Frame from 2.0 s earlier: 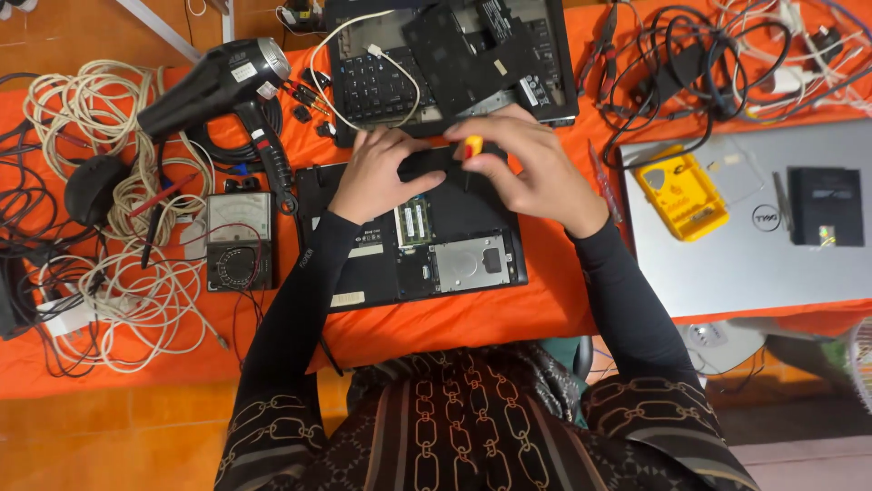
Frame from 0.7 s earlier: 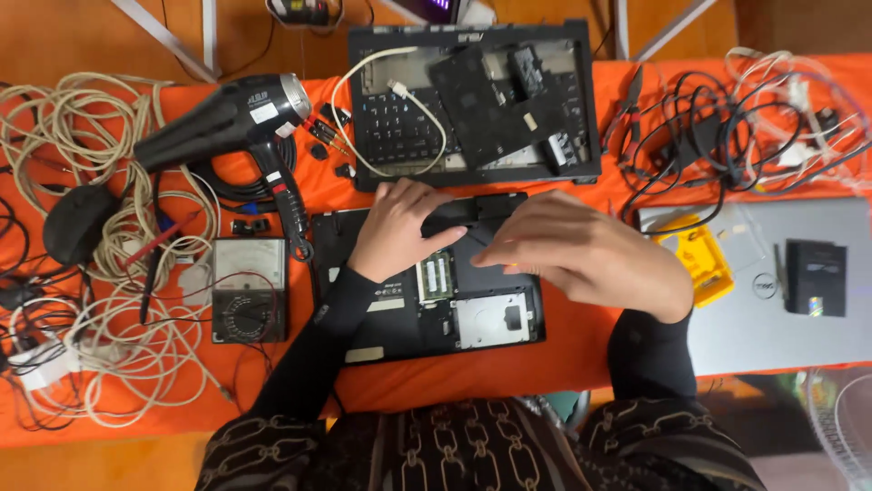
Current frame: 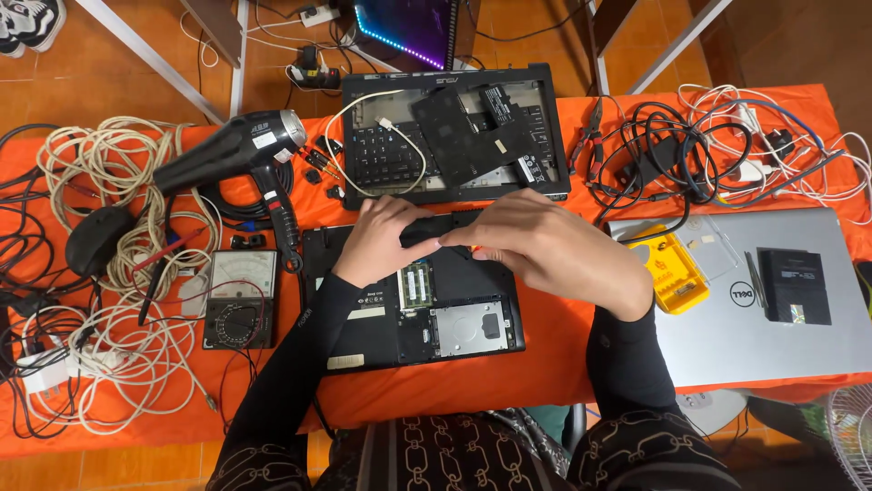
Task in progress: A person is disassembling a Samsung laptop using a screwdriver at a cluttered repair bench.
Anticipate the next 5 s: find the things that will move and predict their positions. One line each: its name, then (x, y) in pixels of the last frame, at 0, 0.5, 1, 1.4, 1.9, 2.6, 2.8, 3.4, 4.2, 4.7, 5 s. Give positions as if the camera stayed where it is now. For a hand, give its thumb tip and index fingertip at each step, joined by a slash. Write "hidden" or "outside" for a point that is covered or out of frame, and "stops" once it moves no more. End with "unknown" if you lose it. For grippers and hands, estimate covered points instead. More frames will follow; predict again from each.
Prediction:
yellow and red screwdriver: (476, 250) (479, 247) (482, 242) (482, 242) (482, 243) (482, 243) (482, 242) (482, 243) (499, 228) (506, 234) (511, 227)
right hand: (477, 262)/(447, 239) (489, 256)/(450, 236) (490, 252)/(455, 231) (497, 252)/(455, 230) (495, 253)/(455, 231) (492, 255)/(454, 231) (490, 256)/(454, 232) (489, 257)/(452, 232) (489, 237)/(488, 202) (504, 239)/(514, 206) (514, 231)/(522, 195)

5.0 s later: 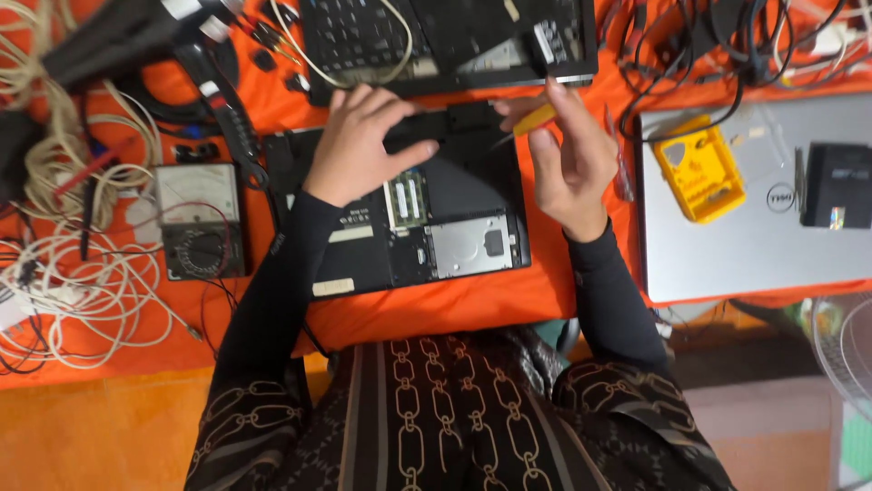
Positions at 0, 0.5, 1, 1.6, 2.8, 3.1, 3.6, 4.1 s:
yellow and red screwdriver: (526, 125) (541, 128) (516, 137) (500, 156) (499, 158) (498, 158) (500, 157) (505, 148)
left hand: (432, 151)/(411, 118) (432, 153)/(414, 117) (431, 156)/(410, 120) (428, 166)/(414, 127) stops
right hand: (530, 131)/(545, 79) (555, 129)/(590, 90) (526, 139)/(541, 105) (500, 164)/(510, 137) (490, 162)/(504, 137) (499, 157)/(500, 135) (494, 161)/(504, 132) (499, 154)/(515, 118)

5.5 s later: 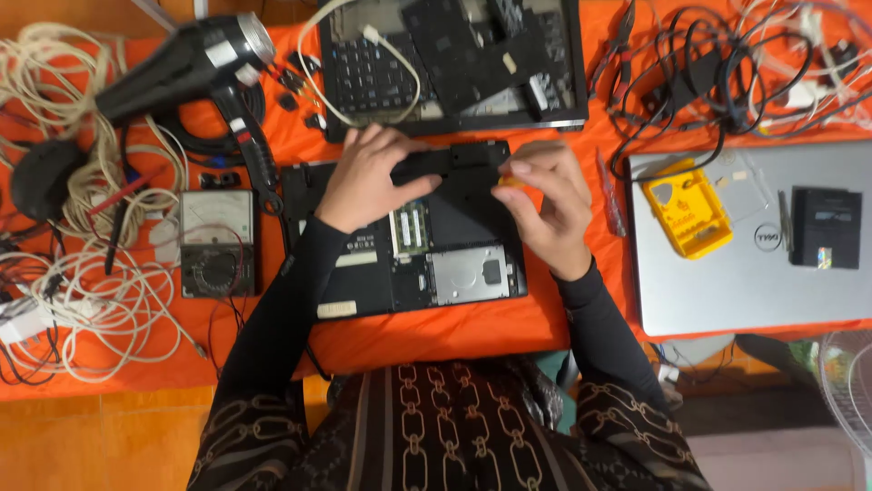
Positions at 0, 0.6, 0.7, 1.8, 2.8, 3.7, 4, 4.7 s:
yellow and red screwdriver: (505, 181) (517, 178) (524, 177) (508, 183) (501, 189) (494, 182) (494, 180) (495, 174)
right hand: (498, 186)/(515, 160) (526, 182)/(539, 156) (532, 182)/(549, 156) (523, 186)/(529, 162) (497, 193)/(509, 170) (495, 183)/(496, 163) (493, 180)/(492, 159) (491, 177)/(496, 154)

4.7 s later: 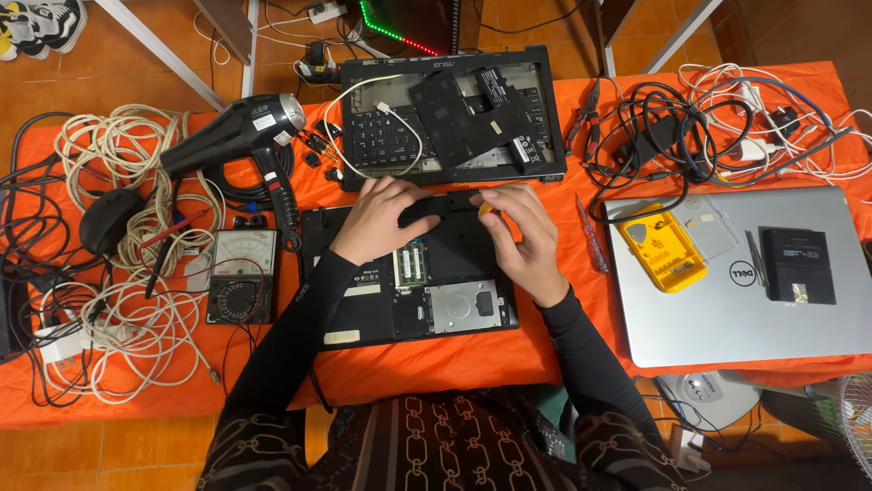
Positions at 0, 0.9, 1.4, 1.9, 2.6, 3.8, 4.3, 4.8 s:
left hand: (438, 225)/(431, 195) (457, 217)/(453, 186) (455, 223)/(456, 184) stops
right hand: (482, 214)/(484, 192) (476, 219)/(478, 200) (474, 219)/(474, 198) (474, 218)/(473, 195) (465, 226)/(469, 201) (472, 222)/(469, 201) stops

